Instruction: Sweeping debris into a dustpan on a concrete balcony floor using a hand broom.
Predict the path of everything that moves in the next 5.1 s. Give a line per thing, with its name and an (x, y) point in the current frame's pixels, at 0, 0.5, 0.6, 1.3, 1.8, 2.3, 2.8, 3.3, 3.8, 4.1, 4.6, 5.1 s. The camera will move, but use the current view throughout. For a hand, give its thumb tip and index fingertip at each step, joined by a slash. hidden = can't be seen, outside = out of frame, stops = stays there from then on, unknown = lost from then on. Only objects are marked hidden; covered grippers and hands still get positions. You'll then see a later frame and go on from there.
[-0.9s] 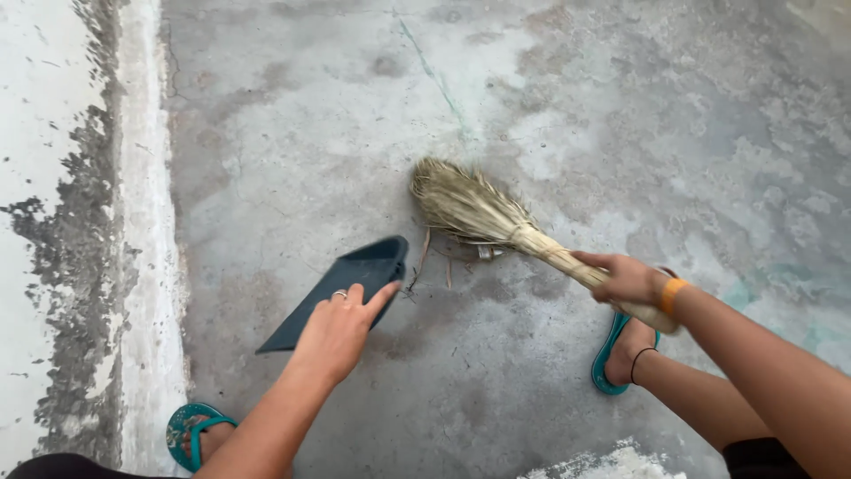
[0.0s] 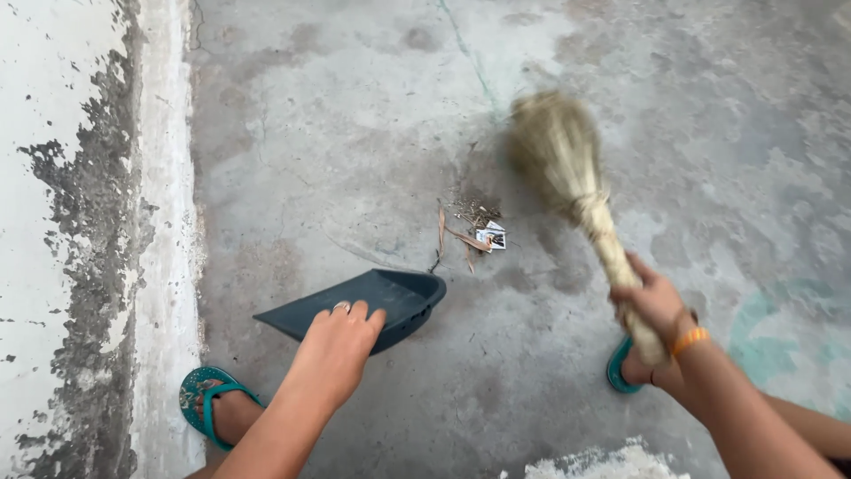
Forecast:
straw hand broom: (585, 206) (516, 195) (511, 223) (550, 234) (585, 237) (478, 212) (534, 249) (547, 263) (527, 318) (512, 334) (513, 397) (432, 338)
dark teal plastic dustpan: (362, 303) (339, 287) (338, 288) (357, 284) (370, 284) (318, 286) (354, 291) (350, 300) (300, 271) (296, 301) (294, 337) (302, 324)
pile of dry leaves, grit and paper scraps: (473, 234) (473, 234) (476, 245) (480, 261) (476, 269) (476, 269) (476, 269) (474, 277) (472, 270) stops
left hand: (347, 347)/(367, 330) (325, 346)/(349, 314) (325, 343)/(346, 317) (336, 336)/(354, 323) (341, 332)/(358, 317) (310, 339)/(331, 325) (310, 340)/(328, 331) (310, 349)/(322, 350) (293, 317)/(298, 313) (298, 341)/(303, 341) (275, 350)/(286, 350) (272, 333)/(289, 331)
right hand: (615, 293)/(623, 250) (572, 259)/(557, 215) (596, 293)/(568, 246) (582, 314)/(582, 268) (646, 329)/(640, 277) (515, 290)/(510, 243) (661, 357)/(616, 296) (599, 348)/(593, 298) (667, 436)/(643, 397) (605, 414)/(578, 364) outside/(579, 424) (516, 446)/(498, 383)

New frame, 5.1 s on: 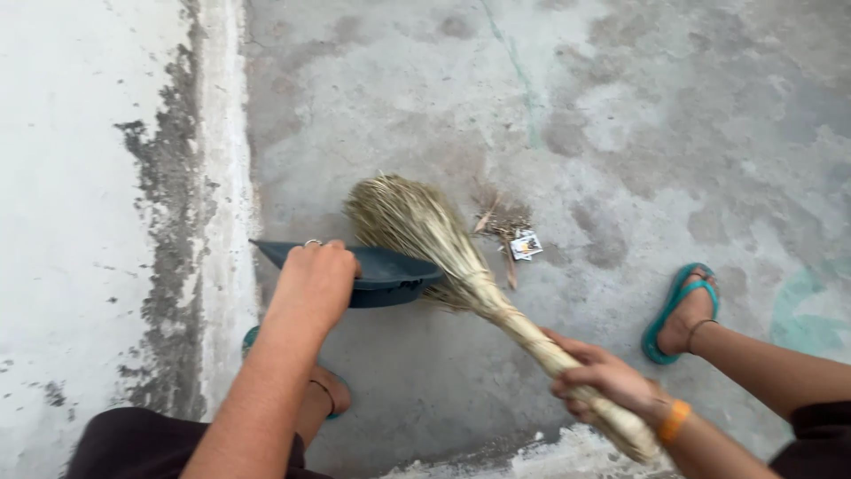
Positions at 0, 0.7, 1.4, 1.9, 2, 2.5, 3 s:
straw hand broom: (476, 289) (450, 198) (594, 321) (584, 246) (597, 220) (536, 153) (577, 113)
dark teal plastic dustpan: (362, 271) (359, 275) (362, 287) (371, 278) (370, 270) (372, 254) (381, 240)
left hand: (337, 278)/(350, 278) (340, 267)/(343, 269) (337, 280)/(345, 278) (346, 279)/(355, 277) (352, 276)/(363, 269) (360, 281)/(374, 273) (381, 283)/(389, 269)
right hand: (559, 381)/(539, 330) (471, 249)/(472, 256) (755, 399)/(691, 328) (726, 355)/(686, 292) (718, 326)/(686, 270) (566, 221)/(571, 182) (603, 179)/(601, 163)

